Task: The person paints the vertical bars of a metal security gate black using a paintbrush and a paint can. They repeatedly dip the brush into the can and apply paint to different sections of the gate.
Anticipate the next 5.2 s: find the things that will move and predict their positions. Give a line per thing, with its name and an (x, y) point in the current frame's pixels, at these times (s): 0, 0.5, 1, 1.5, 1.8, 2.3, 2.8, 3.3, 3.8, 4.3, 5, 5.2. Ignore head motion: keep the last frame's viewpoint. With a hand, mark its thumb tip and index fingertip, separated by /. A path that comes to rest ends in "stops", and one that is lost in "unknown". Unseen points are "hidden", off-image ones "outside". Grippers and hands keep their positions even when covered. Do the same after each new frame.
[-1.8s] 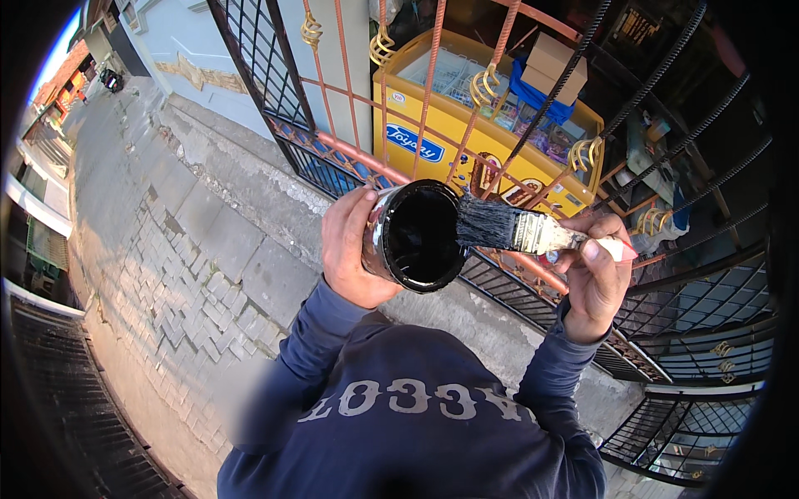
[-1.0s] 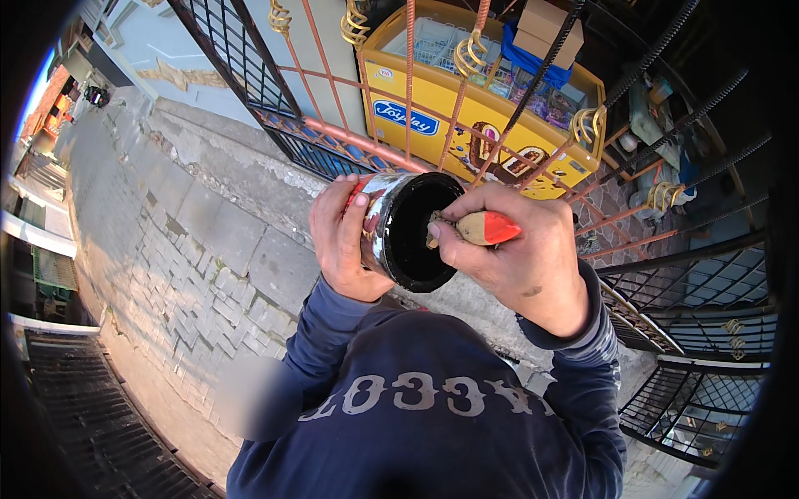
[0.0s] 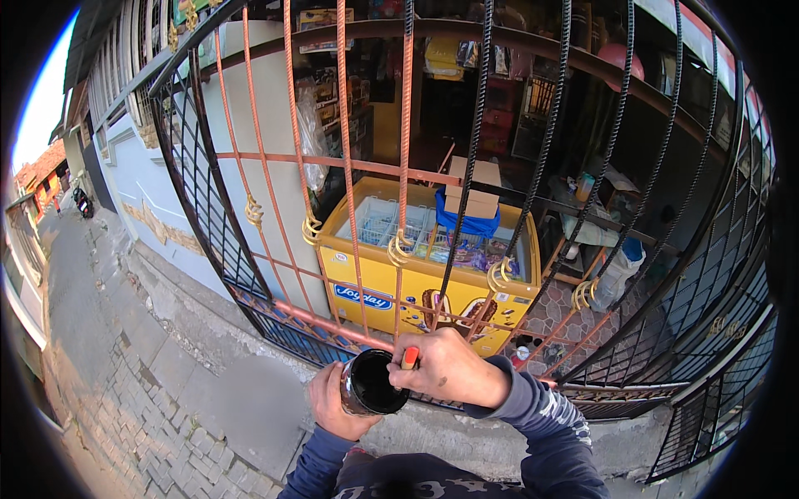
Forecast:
open can of black paint: (373, 383) (383, 378) (387, 385) (384, 384) (379, 383) (377, 383) (385, 380) (344, 361) (296, 379) (291, 381) (291, 389) (292, 388)
paintbrush with red-tipped wooden handle: (404, 364) (415, 371) (452, 377) (447, 373) (450, 377) (453, 368) (458, 362) (435, 333) (438, 57) (418, 78) (454, 58) (440, 57)
left hand: (384, 406)/(340, 364) (392, 408)/(352, 360) (395, 411)/(356, 362) (391, 409)/(350, 360) (382, 409)/(343, 359) (388, 407)/(340, 362) (393, 407)/(351, 361) (360, 397)/(321, 343) (317, 412)/(283, 362) (314, 413)/(279, 367) (313, 418)/(279, 372) (313, 421)/(280, 376)
right hand: (393, 373)/(401, 361) (423, 385)/(414, 373) (456, 388)/(449, 382) (457, 384)/(454, 380) (465, 385)/(458, 381) (457, 357)/(460, 353) (470, 360)/(475, 355) (460, 324)/(450, 320) (430, 62)/(434, 52) (418, 70)/(420, 64) (457, 52)/(451, 50) (445, 54)/(438, 53)

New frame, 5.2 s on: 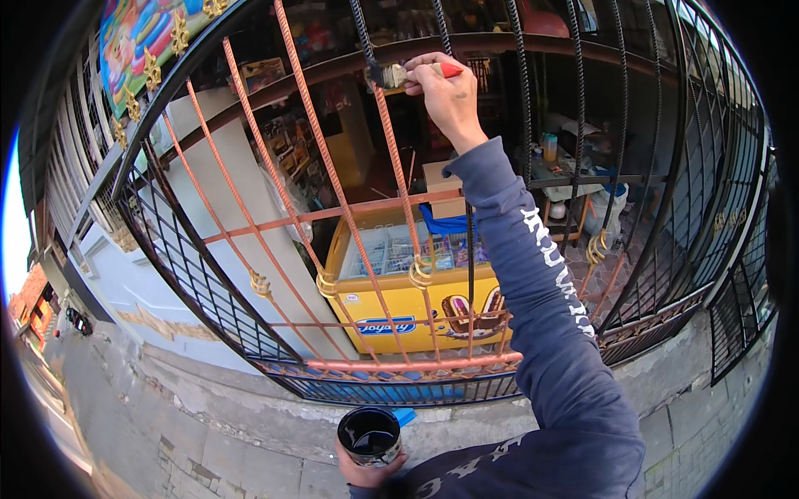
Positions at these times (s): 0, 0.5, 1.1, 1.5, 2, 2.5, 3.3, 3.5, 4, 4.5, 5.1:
open can of black paint: (370, 435) (370, 431) (375, 427) (374, 426) (377, 424) (372, 429) (374, 428) (373, 429) (378, 427) (381, 426) (387, 420)
paintbrush with red-tipped wooden handle: (412, 75) (418, 92) (395, 124) (426, 88) (423, 83) (442, 98) (437, 114) (446, 113) (429, 115) (426, 128) (366, 105)
left hand: (403, 457)/(352, 428) (406, 453)/(352, 422) (410, 450)/(358, 418) (410, 449)/(362, 417) (411, 445)/(361, 416) (408, 449)/(356, 420) (410, 450)/(357, 418) (406, 448)/(357, 423) (410, 447)/(361, 420) (413, 446)/(364, 419) (416, 442)/(364, 410)
right hand: (417, 71)/(408, 72) (418, 90)/(412, 86) (398, 122)/(395, 116) (427, 94)/(422, 89) (432, 82)/(423, 81) (449, 98)/(442, 94) (440, 116)/(433, 110) (447, 114)/(440, 110) (433, 118)/(424, 114) (427, 130)/(419, 126) (366, 110)/(373, 97)

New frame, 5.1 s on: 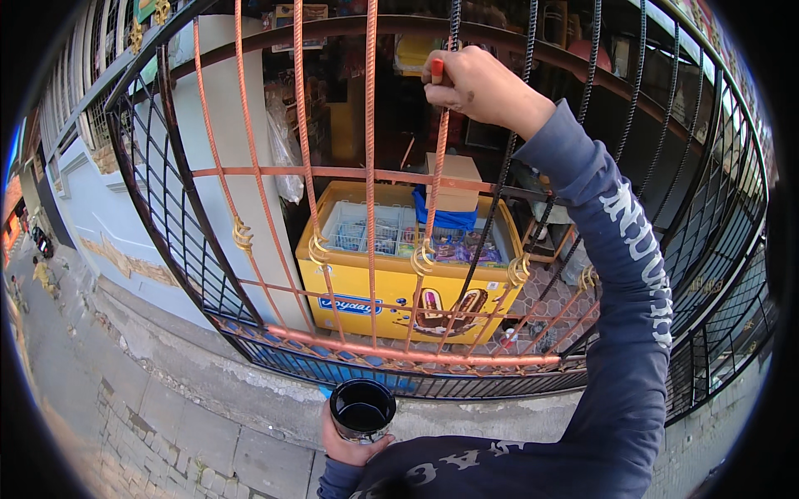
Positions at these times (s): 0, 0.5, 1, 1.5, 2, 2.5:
paintbrush with red-tipped wooden handle: (437, 77) (445, 82) (457, 97) (454, 98) (464, 78) (464, 54)
right hand: (437, 82)/(446, 72) (444, 78)/(448, 63) (456, 106)/(461, 90) (452, 106)/(457, 89) (457, 81)/(461, 66) (455, 57)/(460, 44)

